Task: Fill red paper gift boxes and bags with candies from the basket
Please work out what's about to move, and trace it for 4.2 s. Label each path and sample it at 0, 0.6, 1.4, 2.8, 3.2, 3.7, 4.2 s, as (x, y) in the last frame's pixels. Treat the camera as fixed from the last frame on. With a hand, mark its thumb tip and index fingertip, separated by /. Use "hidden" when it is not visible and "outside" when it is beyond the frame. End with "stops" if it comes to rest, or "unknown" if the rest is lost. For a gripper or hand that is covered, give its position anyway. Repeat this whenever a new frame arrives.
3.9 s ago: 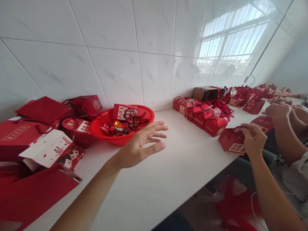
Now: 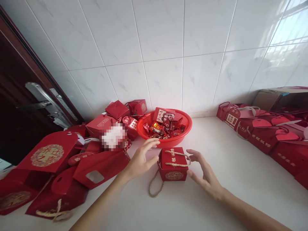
red gift box with rope handles and gold emblem: (173, 165) (173, 165) (164, 170) (165, 173) (168, 166) (169, 163) (169, 163)
left hand: (158, 154)/(162, 142) (160, 145)/(162, 138) (157, 148)/(160, 146) (147, 178)/(159, 148) (152, 166)/(158, 145) (152, 127)/(155, 124) (163, 137)/(164, 126)
right hand: (188, 167)/(187, 152) (192, 156)/(188, 151) (179, 185)/(180, 180) (174, 169)/(176, 151) (179, 161)/(182, 145) (195, 147)/(191, 142) (193, 146)/(189, 145)

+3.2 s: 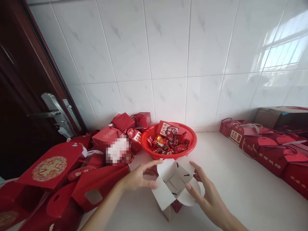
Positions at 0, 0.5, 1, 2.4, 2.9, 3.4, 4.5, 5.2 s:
left hand: (158, 185)/(164, 161) (159, 141)/(161, 138) (167, 152)/(168, 140) (180, 130)/(178, 129) (174, 125)/(174, 129) (183, 127)/(184, 127) (170, 147)/(172, 146) (172, 153)/(174, 152)
right hand: (188, 181)/(188, 162) (202, 165)/(197, 159) (200, 164)/(195, 162) (182, 133)/(184, 132) (186, 134)/(190, 134) (182, 135)/(187, 135) (186, 130)/(189, 132) (185, 132)/(188, 132)

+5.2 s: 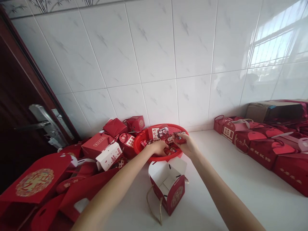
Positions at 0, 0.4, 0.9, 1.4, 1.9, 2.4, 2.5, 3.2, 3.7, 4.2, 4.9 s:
small red and orange wrapped candy: hidden (164, 135) (164, 132) (171, 134) hidden hidden hidden hidden hidden hidden hidden
left hand: (166, 156)/(168, 154) (166, 141)/(165, 140) (167, 135)/(168, 135) (173, 137)/(172, 141) (168, 139)/(167, 144) (171, 157)/(175, 151) (172, 156)/(174, 152) (171, 156)/(172, 154) (173, 154)/(170, 155) (171, 154)/(170, 153) (161, 136)/(160, 138)

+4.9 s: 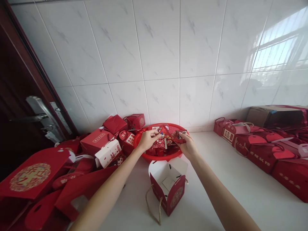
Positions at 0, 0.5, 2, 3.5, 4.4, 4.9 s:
handful of wrapped candies: (180, 137) (179, 136) (172, 137) (169, 185) stops
red and white snack packet: (159, 142) (161, 140) (151, 139) (166, 142) (165, 142) (169, 151)
left hand: (162, 135)/(160, 137) (158, 132)/(158, 134) (157, 140)/(158, 130) (168, 154)/(167, 133) (162, 151)/(166, 141) (159, 146)/(162, 148)
right hand: (178, 132)/(178, 132) (177, 132)/(177, 132) (165, 142)/(163, 136) (170, 135)/(178, 139) (171, 143)/(175, 146) (172, 148)/(180, 149)

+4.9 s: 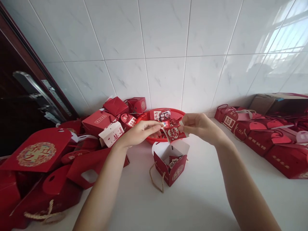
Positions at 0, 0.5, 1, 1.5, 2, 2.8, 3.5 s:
red gift box with rope handles and gold emblem: (171, 164) (171, 164) (173, 178) (172, 181) (174, 183) (178, 179) (190, 184)
red and white snack packet: (173, 133) (169, 164) (169, 164) hidden hidden hidden hidden
left hand: (163, 127)/(165, 131) (161, 152)/(159, 153) (161, 180)/(170, 156) (165, 172)/(176, 148) (175, 169)/(169, 166) (172, 175)/(179, 155) (174, 142)/(180, 132)
right hand: (177, 129)/(185, 131) (174, 143)/(176, 139) (191, 171)/(182, 155) (188, 177)/(180, 166) (180, 170)/(178, 158) (184, 167)/(184, 159) (207, 150)/(206, 140)

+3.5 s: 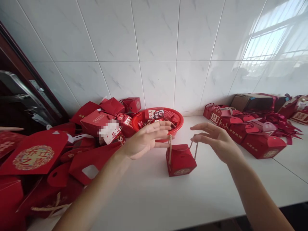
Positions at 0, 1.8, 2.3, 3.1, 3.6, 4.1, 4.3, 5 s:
red paper gift bag with window: (94, 165) (94, 165) (94, 165) (107, 162) (162, 144) (166, 153) stops
left hand: (169, 131)/(173, 124) (144, 152)/(146, 153) (137, 165)/(140, 163) (116, 153)/(116, 141) (157, 137)/(155, 122) (159, 134)/(161, 132) (159, 136)/(162, 137) (161, 128)/(164, 129)

